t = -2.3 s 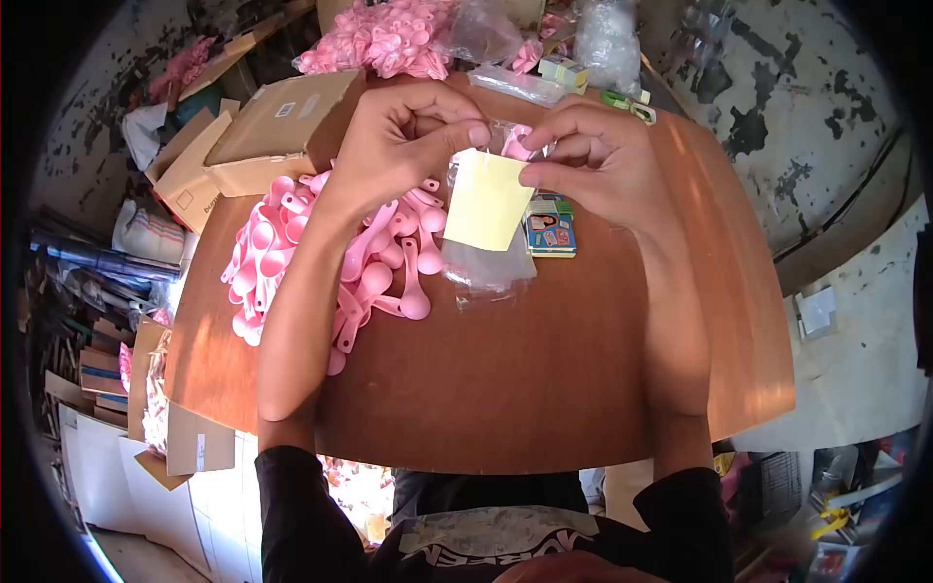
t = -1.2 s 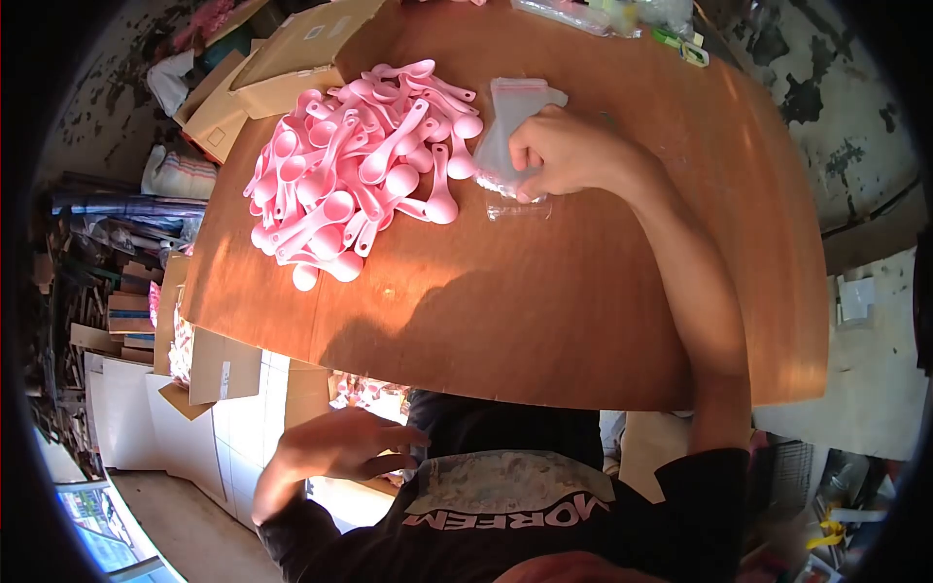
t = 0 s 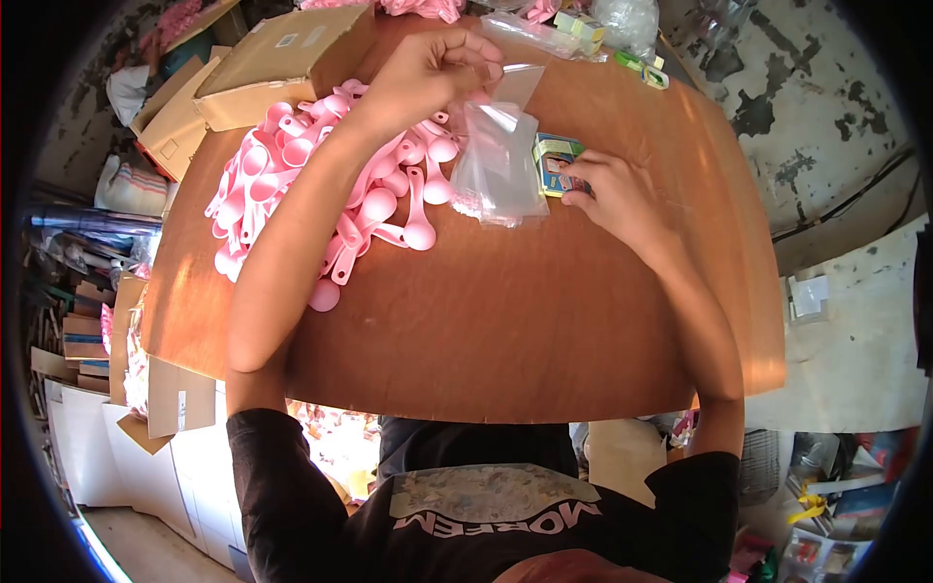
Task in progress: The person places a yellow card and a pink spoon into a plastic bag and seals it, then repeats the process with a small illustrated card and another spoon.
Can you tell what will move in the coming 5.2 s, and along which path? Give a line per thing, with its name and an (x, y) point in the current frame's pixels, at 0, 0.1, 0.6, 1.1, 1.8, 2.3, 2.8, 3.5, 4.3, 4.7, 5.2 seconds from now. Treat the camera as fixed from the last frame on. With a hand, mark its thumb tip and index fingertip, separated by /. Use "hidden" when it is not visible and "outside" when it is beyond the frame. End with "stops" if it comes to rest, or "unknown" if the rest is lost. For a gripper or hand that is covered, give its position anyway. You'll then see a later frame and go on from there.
clear plastic bag: (499, 109) (503, 92) (520, 57) (533, 87) (532, 91) (496, 100) (477, 133) (382, 74) (446, 84) (472, 109) (478, 102)
yellow-backed illustrated card: (558, 166) (558, 167) (573, 16) (567, 50) (544, 79) (492, 106) (460, 150) (389, 87) (424, 126) (448, 144) (452, 134)
pink plastic spoon: hidden hidden hidden hidden hidden hidden hidden hidden (649, 21) (563, 39) (497, 81)
left hand: (495, 74)/(500, 66) (500, 61)/(504, 54) (513, 50)/(516, 50) (524, 66)/(528, 43) (521, 76)/(521, 33) (526, 76)/(530, 53) (540, 91)/(549, 70) (435, 17)/outside (477, 76)/(481, 32) (513, 99)/(518, 54) (515, 34)/(520, 54)
right hand: (570, 194)/(569, 178) (576, 193)/(573, 176) (630, 9)/(631, 3) (611, 35)/(606, 29) (583, 49)/(580, 50) (552, 62)/(544, 51) (526, 141)/(506, 125) (439, 127)/(428, 112) (711, 16)/(692, 2) (612, 10)/(595, 0) (538, 44)/(546, 29)

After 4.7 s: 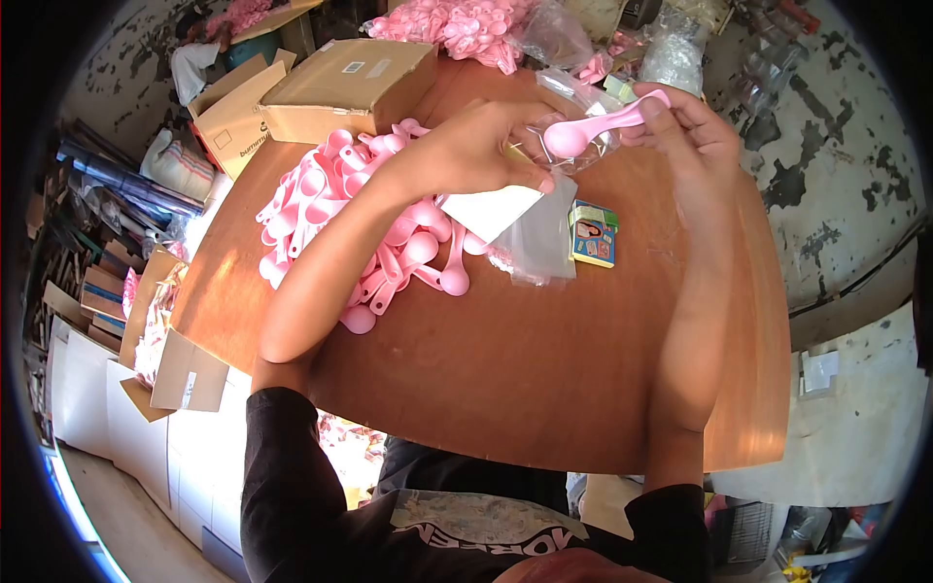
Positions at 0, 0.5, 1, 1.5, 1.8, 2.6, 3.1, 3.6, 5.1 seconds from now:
clear plastic bag: (518, 182) (521, 181) (505, 211) (523, 196) (524, 192) (506, 228) (520, 177) (532, 185) (563, 166)
yellow-backed illustrated card: (493, 207) (497, 201) (472, 228) (490, 211) (491, 221) (469, 239) (491, 202) (518, 209) (562, 189)
pink plastic spoon: (604, 124) (541, 159) (532, 189) (542, 194) (548, 185) (537, 213) (542, 165) (559, 175) (562, 132)
left hand: (554, 174)/(564, 131) (562, 117)/(565, 133) (563, 159)/(568, 154) (568, 153)/(578, 157) (568, 120)/(580, 118) (564, 162)/(580, 158) (551, 86)/(566, 88) (557, 106)/(565, 107) (554, 99)/(565, 101)
right hand: (648, 100)/(636, 87) (581, 129)/(589, 115) (582, 148)/(585, 136) (608, 132)/(601, 140) (694, 126)/(681, 116) (603, 155)/(610, 150) (730, 230)/(725, 222) (587, 115)/(576, 107) (595, 112)/(588, 107)

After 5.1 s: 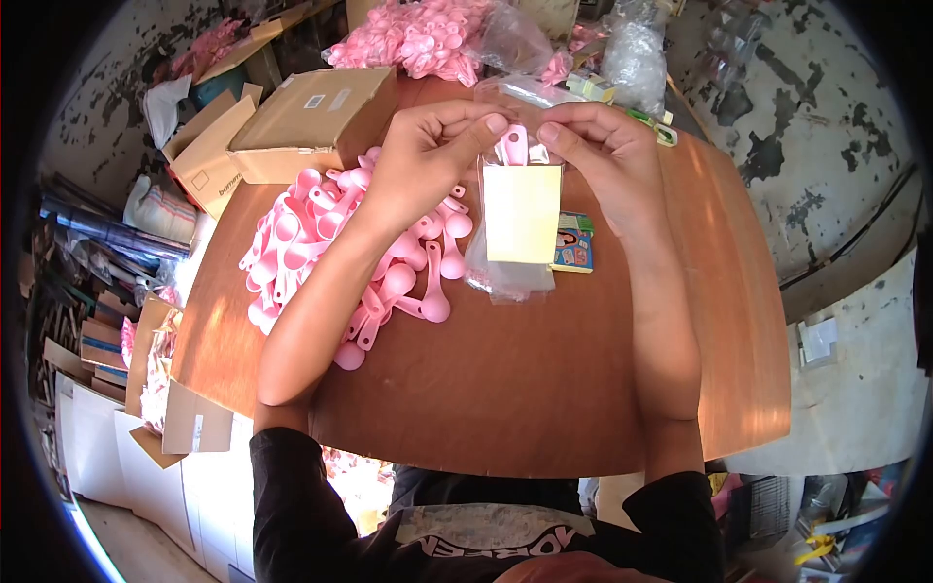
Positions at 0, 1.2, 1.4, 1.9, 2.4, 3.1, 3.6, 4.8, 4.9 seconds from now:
clear plastic bag: (520, 189) (500, 192) (434, 196) hidden hidden hidden hidden hidden hidden
yellow-backed illustrated card: (522, 213) (499, 210) (433, 215) hidden hidden hidden hidden hidden hidden
pink plastic spoon: (516, 154) (503, 149) (430, 147) hidden hidden hidden hidden hidden hidden
clear plastic bag: hidden hidden (515, 242) (515, 242) (510, 245) (514, 211) (513, 212) (468, 163) (469, 160)
yellow-backed illustrated card: (573, 245) (573, 245) (573, 245) (573, 245) (569, 244) (564, 243) (584, 173) (495, 181) (494, 178)
left hand: (502, 123)/(516, 122) (489, 164)/(494, 124) (403, 172)/(406, 118) (345, 493)/(343, 471) (434, 398)/(460, 372) (502, 216)/(508, 197) (500, 220)/(504, 195) (472, 170)/(491, 163) (487, 183)/(504, 179)
right hand: (546, 130)/(540, 123) (530, 174)/(528, 133) (547, 167)/(551, 107) (558, 159)/(548, 129) (523, 261)/(522, 256) (575, 277)/(577, 257) (624, 173)/(623, 173) (521, 214)/(544, 187) (523, 209)/(551, 186)

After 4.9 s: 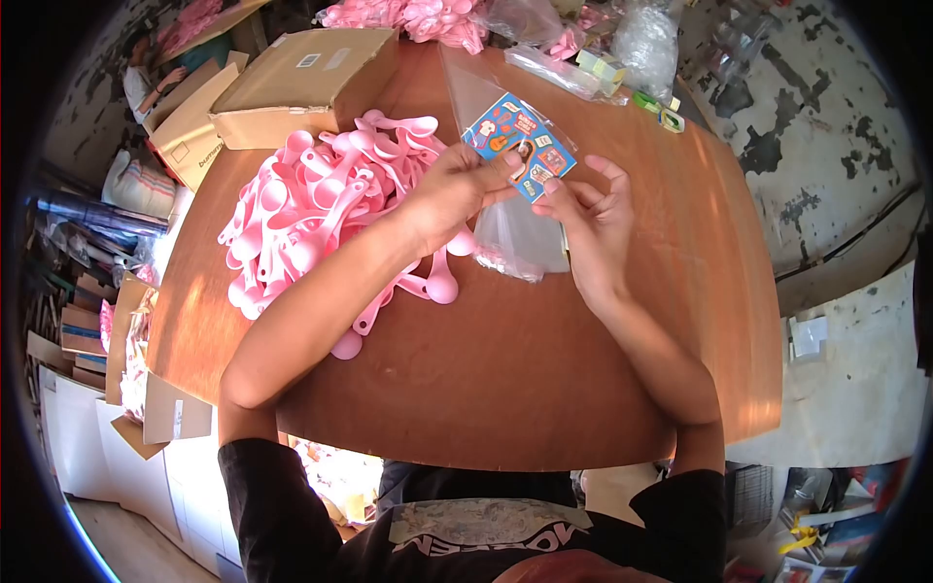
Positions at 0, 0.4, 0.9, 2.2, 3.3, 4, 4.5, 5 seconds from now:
clear plastic bag: (499, 124) (500, 128) (512, 133) (517, 151) (503, 183) (427, 143) (406, 137) (407, 137)
yellow-backed illustrated card: (519, 147) (530, 149) (536, 148) (529, 159) (503, 167) (407, 130) (383, 127) (385, 128)
left hand: (515, 152)/(530, 150) (482, 122)/(499, 113) (470, 129)/(479, 122) (511, 155)/(498, 128) (527, 182)/(559, 168) (422, 107)/(446, 102) (386, 100)/(416, 92) (379, 101)/(412, 94)
right hand: (552, 184)/(580, 161) (558, 185)/(583, 154) (567, 179)/(588, 153) (550, 187)/(546, 174) (525, 216)/(524, 211) (478, 220)/(477, 208) (465, 193)/(475, 189) (445, 155)/(446, 139)

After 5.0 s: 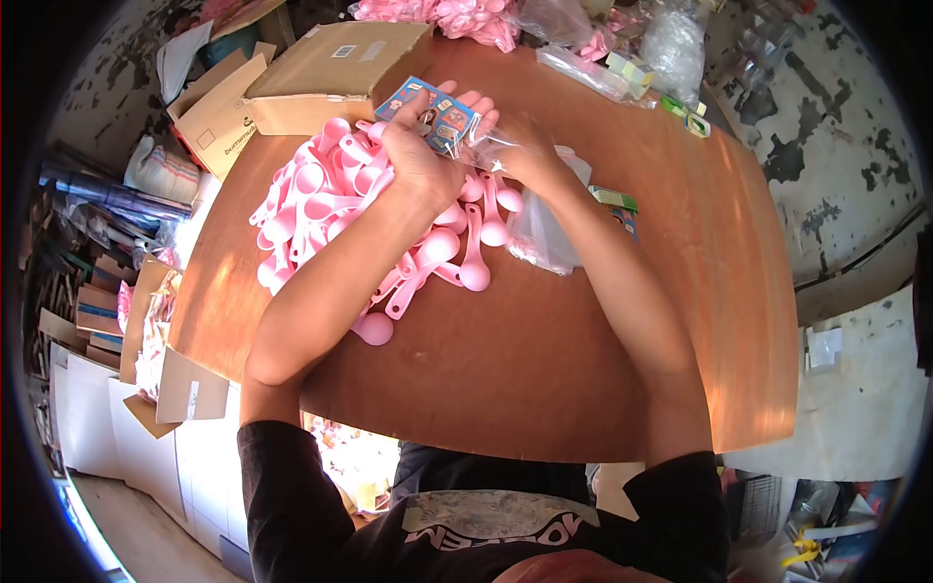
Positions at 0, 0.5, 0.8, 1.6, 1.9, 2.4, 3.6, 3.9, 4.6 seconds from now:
clear plastic bag: (448, 127) (454, 131) (463, 126) (464, 130) (460, 133) (478, 140) (524, 125) (587, 190) (577, 209)
yellow-backed illustrated card: (429, 117) (433, 119) (444, 114) (442, 118) (438, 123) (459, 127) (554, 197) (587, 225) (562, 248)
pink plastic spoon: (504, 185) (530, 179) (546, 198) (559, 159) (533, 154) (511, 163) (544, 128) (580, 203) (560, 204)
left hand: (421, 92)/(451, 87) (425, 94)/(457, 90) (445, 89)/(473, 88) (442, 97)/(462, 94) (442, 101)/(464, 103) (447, 105)/(486, 122) (464, 98)/(453, 91) (605, 175)/(594, 128) (576, 152)/(579, 174)
right hand: (480, 148)/(482, 133) (518, 148)/(516, 143) (592, 180)/(587, 164) (615, 178)/(616, 180) (584, 181)/(592, 176) (554, 183)/(560, 173) (594, 98)/(590, 85) (607, 124)/(605, 96) (619, 134)/(614, 124)

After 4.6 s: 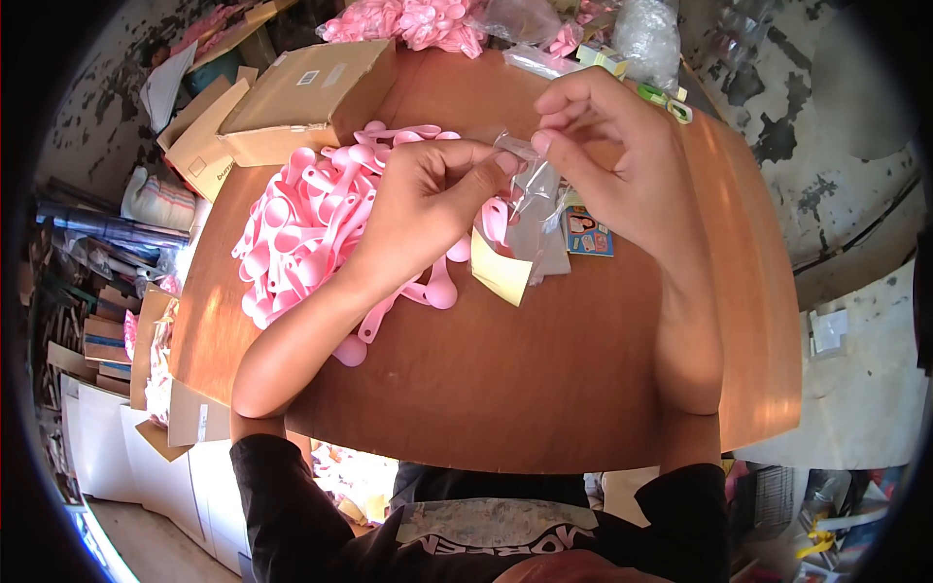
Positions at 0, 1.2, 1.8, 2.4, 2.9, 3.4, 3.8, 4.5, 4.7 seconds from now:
clear plastic bag: (513, 226) (525, 218) (496, 224) (512, 184) (503, 171) (510, 182) (507, 207) (460, 163) (419, 427)
yellow-backed illustrated card: (500, 268) (513, 254) (485, 250) (521, 202) (500, 199) (511, 208) (504, 225) (454, 184) (413, 429)
pink plastic spoon: (494, 223) (505, 211) (485, 212) (499, 171) (481, 149) (486, 148) (483, 159) (432, 110) hidden
left hand: (508, 164)/(518, 186) (480, 146)/(515, 148) (502, 158)/(515, 156) (522, 184)/(501, 95) (490, 144)/(487, 111) (474, 120)/(489, 117) (451, 139)/(482, 129) (444, 148)/(441, 82) (377, 445)/(389, 429)
right hand: (548, 139)/(541, 129) (709, 127)/(693, 136) (618, 217)/(615, 184) (535, 133)/(532, 132) (541, 131)/(530, 127) (549, 116)/(539, 107) (575, 149)/(548, 143) (546, 173)/(540, 119) (569, 144)/(568, 69)

